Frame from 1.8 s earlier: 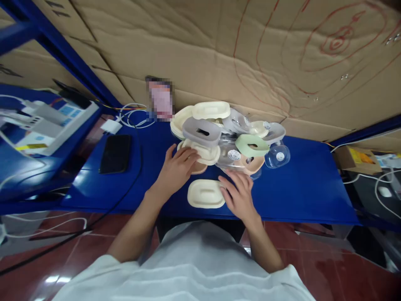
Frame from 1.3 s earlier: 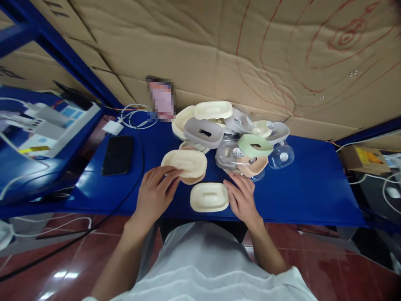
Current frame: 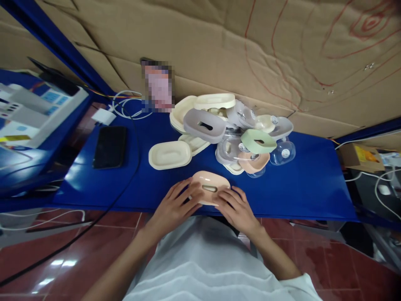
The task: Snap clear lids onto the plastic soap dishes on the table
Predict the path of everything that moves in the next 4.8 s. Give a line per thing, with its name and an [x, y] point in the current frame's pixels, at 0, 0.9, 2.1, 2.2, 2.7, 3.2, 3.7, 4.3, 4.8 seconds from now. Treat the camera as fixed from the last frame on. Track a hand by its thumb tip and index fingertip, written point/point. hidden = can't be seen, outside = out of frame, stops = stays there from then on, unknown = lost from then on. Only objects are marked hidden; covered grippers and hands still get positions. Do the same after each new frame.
cream soap dish base: [170, 155] [170, 155] [170, 155] [170, 155] [170, 155] [170, 155] [177, 167] hidden hidden
peach slotted soap dish: [210, 188] [213, 184] [287, 186] [294, 178] [304, 167] stops
peach slotted soap dish: [254, 160] [254, 160] [254, 160] [254, 160] [247, 169] [200, 186] [218, 182] [205, 189] [219, 191]
clear plastic lid: [235, 150] [213, 182] [289, 185] [296, 177] [305, 166] stops
left hand: [197, 202]/[205, 194] [207, 199]/[211, 182] [214, 189]/[221, 181] [221, 188]/[229, 178] [236, 187]/[241, 185] [191, 203]/[192, 198] [171, 183]/[177, 179] [195, 203]/[204, 194] [208, 201]/[215, 183]
right hand: [219, 205]/[211, 199] [218, 197]/[214, 186] [284, 199]/[295, 187] [290, 187]/[302, 176] [267, 168]/[265, 154] [223, 178]/[211, 169] [226, 202]/[222, 190] [218, 205]/[210, 201] [251, 185]/[254, 169]

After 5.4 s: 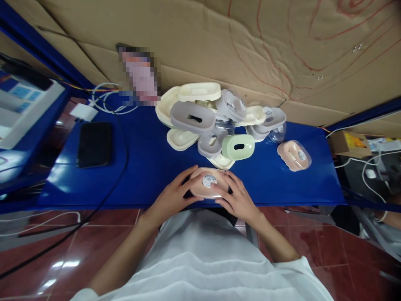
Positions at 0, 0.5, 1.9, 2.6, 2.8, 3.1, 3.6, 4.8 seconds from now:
peach slotted soap dish: [209, 183] [211, 185] [275, 165] stops
clear plastic lid: [209, 181] [211, 183] [276, 164] stops
green slotted soap dish: [239, 146] [239, 146] [227, 160] [229, 173] [220, 177] [214, 176] stops
cream soap dish base: [222, 161] [222, 161] [222, 161] [204, 173] [200, 180] hidden hidden hidden
clear plastic lid: hidden hidden [220, 133] [220, 133] [220, 133] [220, 133] [220, 133] [214, 176]
gray slotted soap dish: [212, 142] [212, 142] [196, 153] [213, 148] stops
left hand: [201, 196]/[204, 173] [204, 200]/[205, 176] [186, 171]/[190, 166] [201, 188]/[207, 184] [197, 193]/[201, 184] [203, 194]/[207, 184] [208, 197]/[210, 187] [205, 193]/[200, 166]
right hand: [216, 200]/[210, 186] [216, 203]/[211, 187] [224, 176]/[213, 165] [224, 192]/[215, 183] [220, 194]/[207, 189] [217, 191]/[206, 188] [220, 196]/[212, 188] [227, 193]/[226, 180]

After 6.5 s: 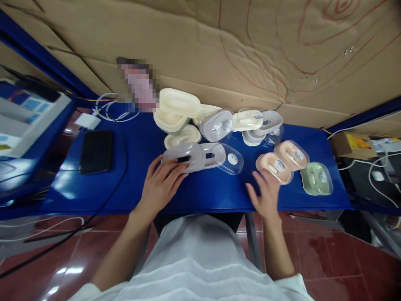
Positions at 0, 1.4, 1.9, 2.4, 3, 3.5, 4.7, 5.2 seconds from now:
gray slotted soap dish: [184, 157] [191, 182] [190, 183] [205, 182] [205, 184] [204, 184] hidden [301, 137]
clear plastic lid: [230, 159] [230, 159] [230, 159] [223, 171] [205, 183] [205, 183] hidden [302, 136]
cream soap dish base: [179, 103] [179, 103] [179, 103] [179, 103] [179, 103] [179, 103] [179, 103] [178, 112]
left hand: [183, 175]/[190, 166] [180, 197]/[187, 184] [183, 199]/[187, 188] [202, 197]/[199, 174] [197, 200]/[195, 178] [197, 200]/[194, 176] [203, 173]/[208, 166] [179, 123]/[182, 119]
right hand: [251, 185]/[254, 172] [198, 201]/[190, 190] [204, 198]/[195, 188] [220, 191]/[220, 174] [214, 198]/[204, 186] [211, 200]/[202, 187] unknown

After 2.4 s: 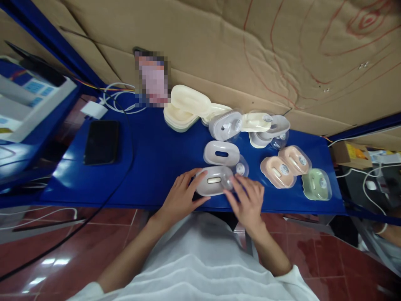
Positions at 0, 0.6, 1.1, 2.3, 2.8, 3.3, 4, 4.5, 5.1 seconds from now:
gray slotted soap dish: [214, 181] [213, 183] [211, 182] hidden [304, 142] stops
clear plastic lid: [238, 171] [214, 181] [213, 181] hidden [306, 142] stops
gray slotted soap dish: [221, 154] [221, 154] [221, 154] [220, 159] [215, 159] [229, 155] [212, 159] [209, 153] [209, 152]
cream soap dish base: [191, 100] [191, 100] [191, 100] [191, 100] [189, 108] [204, 171] hidden hidden hidden
left hand: [208, 195]/[207, 172] [203, 198]/[204, 176] [203, 198]/[202, 173] [210, 171]/[215, 165] [190, 119]/[193, 115] [195, 183]/[206, 180] [204, 173]/[209, 153] [204, 168]/[206, 150] [202, 166]/[207, 150]
right hand: [227, 190]/[230, 174] [219, 197]/[211, 184] [216, 199]/[209, 185] unknown

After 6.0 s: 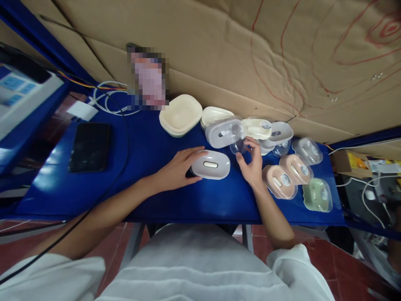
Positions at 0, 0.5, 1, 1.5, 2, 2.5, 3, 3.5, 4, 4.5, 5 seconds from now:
gray slotted soap dish: [211, 165] [211, 168] [209, 168] [209, 166] [209, 167] [209, 167] [208, 166] [220, 172] [337, 166] [330, 168] [324, 170]
clear plastic lid: [239, 145] [226, 151] [212, 165] [210, 164] [209, 166] [209, 166] [209, 164] [221, 170] [339, 166] [332, 167] [325, 169]
gray slotted soap dish: [224, 132] [221, 137] [227, 141] [227, 141] [227, 141] [227, 141] [227, 141] [227, 141] [227, 141] [227, 141] [229, 151]
clear plastic lid: [230, 131] [221, 134] [219, 128] stops
cream soap dish base: [180, 114] [180, 114] [180, 114] [180, 114] [180, 114] [180, 114] [180, 114] [180, 114] [183, 114] [187, 160] [191, 174]
left hand: [201, 177]/[208, 154] [203, 180]/[208, 151] [201, 182]/[207, 148] [199, 180]/[208, 149] [199, 181]/[204, 156] [201, 181]/[207, 155] [201, 181]/[209, 155] [194, 164]/[198, 146] [184, 141]/[187, 128] [175, 176]/[180, 171] [191, 151]/[192, 154]
right hand: [239, 153]/[244, 141] [223, 159]/[238, 138] [213, 181]/[212, 167] [227, 188]/[207, 189] [211, 183]/[198, 174] [210, 182]/[202, 170] [211, 181]/[204, 170] [219, 188]/[221, 167] [327, 165]/[345, 166] [308, 160]/[318, 153] [237, 149]/[235, 139]

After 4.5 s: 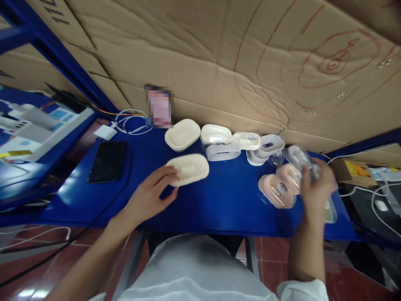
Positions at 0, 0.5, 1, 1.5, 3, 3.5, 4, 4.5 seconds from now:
gray slotted soap dish: [223, 152] [225, 160] [210, 170] [202, 173] [207, 170] [206, 170] [152, 165] [147, 162]
clear plastic lid: [216, 142] [216, 142] [216, 142] [216, 142] [208, 168] [207, 168] [153, 163] [147, 159]
cream soap dish base: [187, 170] [191, 183] [191, 183] [191, 183] hidden hidden hidden hidden
cream soap dish base: [182, 134] [182, 134] [182, 134] [182, 134] [182, 134] [182, 134] [186, 135] [217, 161]
left hand: [176, 184]/[181, 179] [191, 161]/[192, 164] [187, 151]/[188, 153] [193, 153]/[201, 149] [202, 184]/[208, 158] [203, 184]/[208, 161] [154, 180]/[141, 161] [204, 172]/[210, 162]
right hand: [300, 166]/[308, 159] [232, 158]/[230, 149] [207, 186]/[201, 177] [199, 188]/[188, 182] [214, 186]/[210, 166] [212, 185]/[210, 168] [186, 157]/[179, 145] [208, 176]/[206, 169]

